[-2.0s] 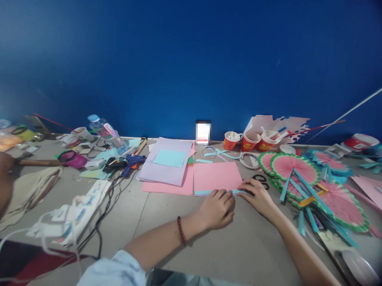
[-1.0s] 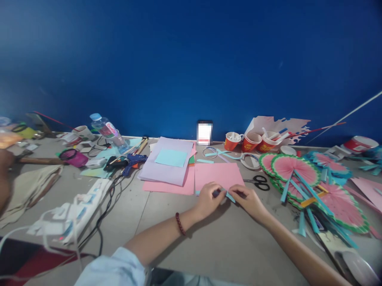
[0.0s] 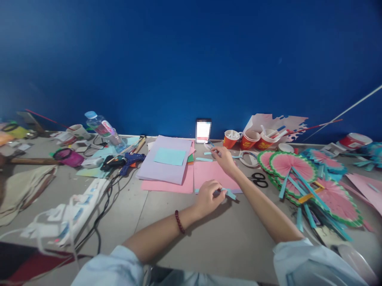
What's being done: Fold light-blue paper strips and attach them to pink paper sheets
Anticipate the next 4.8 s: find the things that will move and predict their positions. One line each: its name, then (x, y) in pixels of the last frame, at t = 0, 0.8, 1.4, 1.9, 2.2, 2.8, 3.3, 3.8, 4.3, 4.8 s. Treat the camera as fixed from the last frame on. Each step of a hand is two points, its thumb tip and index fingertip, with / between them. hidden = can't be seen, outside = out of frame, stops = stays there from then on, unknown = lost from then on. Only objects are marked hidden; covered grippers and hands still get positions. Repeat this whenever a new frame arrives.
thin roll of double-sided tape: (211, 149) (220, 165) (226, 170) (220, 169) (221, 164) (222, 166) (220, 165) (217, 164) (223, 169) (225, 172)
short folded light-blue paper strip: (230, 195) (228, 190) (230, 195) (226, 190) (224, 186) (226, 190) (229, 194) (228, 193) (220, 182) (217, 181)
left hand: (225, 190)/(223, 195) (221, 186)/(224, 189) (222, 190)/(223, 194) (218, 186)/(223, 189) (214, 181)/(217, 185) (219, 185)/(224, 187) (222, 190)/(224, 192) (220, 189)/(222, 191) (213, 178)/(213, 182) (211, 179)/(211, 182)
right hand: (213, 152)/(210, 152) (225, 163)/(220, 159) (224, 164)/(227, 164) (225, 163)/(225, 159) (230, 160)/(228, 156) (231, 159)/(227, 155) (224, 169)/(225, 150) (221, 175)/(218, 156) (226, 173)/(221, 156) (230, 167)/(224, 155)

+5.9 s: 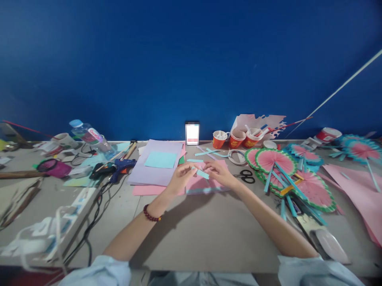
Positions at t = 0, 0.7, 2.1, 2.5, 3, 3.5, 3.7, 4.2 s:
short folded light-blue paper strip: (202, 174) (197, 168) (189, 173) (194, 174) (198, 180) hidden hidden hidden
left hand: (198, 168)/(199, 174) (193, 163)/(192, 168) (192, 168)/(188, 173) (197, 175)/(197, 172) (203, 179)/(197, 184) (200, 181)/(194, 180) (201, 180)/(198, 178) (201, 178)/(201, 177)
right hand: (205, 172)/(203, 171) (203, 174)/(198, 176) (213, 166)/(209, 165) (209, 174)/(202, 165) (209, 178)/(199, 165) stops

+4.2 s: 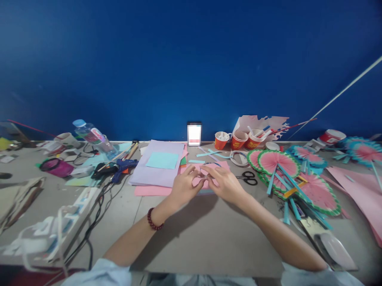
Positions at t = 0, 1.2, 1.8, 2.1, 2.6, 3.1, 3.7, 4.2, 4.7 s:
thin roll of double-sided tape: (205, 175) (209, 172) (209, 177) (207, 178) (204, 181) (208, 176) (227, 164) (207, 163) (180, 156)
short folded light-blue paper strip: hidden hidden (199, 189) (202, 189) (201, 189) (200, 190) (197, 185) (195, 180) (196, 180)
left hand: (203, 179)/(203, 178) (203, 178)/(205, 180) (200, 186)/(202, 189) (200, 189)/(204, 189) (200, 193)/(206, 190) (202, 187)/(201, 192) (210, 207)/(217, 205) (192, 180)/(198, 178) (196, 181)/(197, 179)
right hand: (210, 177)/(200, 168) (209, 178)/(202, 167) (206, 186)/(202, 187) (206, 187)/(204, 188) (208, 187)/(205, 189) (208, 187)/(205, 189) (227, 174)/(226, 174) (213, 168)/(209, 168) (184, 158)/(181, 160)

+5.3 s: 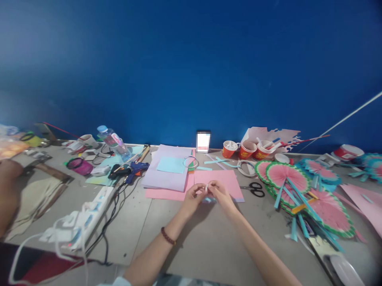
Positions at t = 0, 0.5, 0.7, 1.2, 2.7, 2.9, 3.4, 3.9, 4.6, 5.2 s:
short folded light-blue paper strip: (207, 189) (212, 193) (211, 192) (209, 191) (211, 196) stops
left hand: (208, 191)/(207, 187) (213, 196)/(211, 192) (213, 197)/(212, 193) (204, 188)/(202, 184) (212, 194)/(211, 196) (211, 194)/(209, 195) (206, 190)/(204, 191) (209, 193)/(207, 192) (210, 195)/(208, 193) (209, 194)/(209, 194)
right hand: (209, 185)/(209, 186) (212, 193)/(212, 195) (212, 193)/(213, 196) (218, 190)/(217, 187) (214, 193)/(220, 179) (217, 192)/(220, 182) (214, 193)/(213, 196) (210, 194)/(209, 196) stops

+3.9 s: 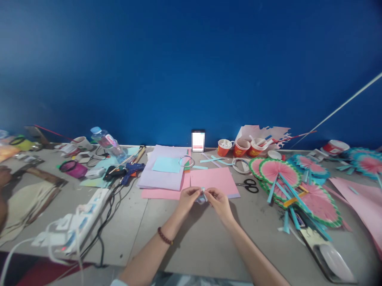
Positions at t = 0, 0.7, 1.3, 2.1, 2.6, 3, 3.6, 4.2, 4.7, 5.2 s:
left hand: (204, 191)/(202, 190) (205, 192)/(203, 191) (204, 191)/(204, 192) (200, 186)/(200, 189) (199, 185)/(199, 188) (202, 188)/(200, 191) (199, 186)/(198, 189) (205, 190)/(203, 192) (201, 186)/(201, 195) (204, 190)/(202, 190)
right hand: (205, 192)/(204, 194) (206, 191)/(206, 194) (206, 192)/(205, 194) (204, 193)/(208, 187) (206, 191)/(203, 190) (202, 193)/(200, 200) (206, 190)/(206, 196) (207, 190)/(206, 193) (208, 189)/(207, 193) (211, 187)/(209, 192)

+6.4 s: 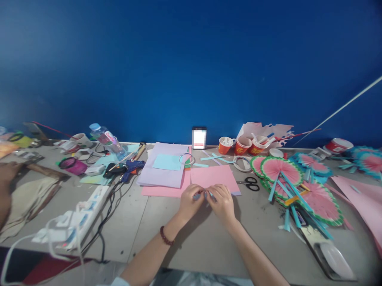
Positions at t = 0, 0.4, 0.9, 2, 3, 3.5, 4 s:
white tape backing piece: hidden hidden (224, 180) (202, 156) hidden hidden hidden
left hand: (204, 192)/(206, 195) (205, 192)/(207, 195) (201, 185)/(200, 188) (199, 183)/(199, 187) (200, 185)/(200, 189) (200, 184)/(199, 188) (204, 188)/(204, 190)
right hand: (208, 192)/(204, 192) (210, 191)/(208, 192) (229, 180)/(229, 183) (203, 156)/(200, 156) (217, 145)/(215, 147) (229, 140)/(226, 140) (208, 183)/(206, 189)

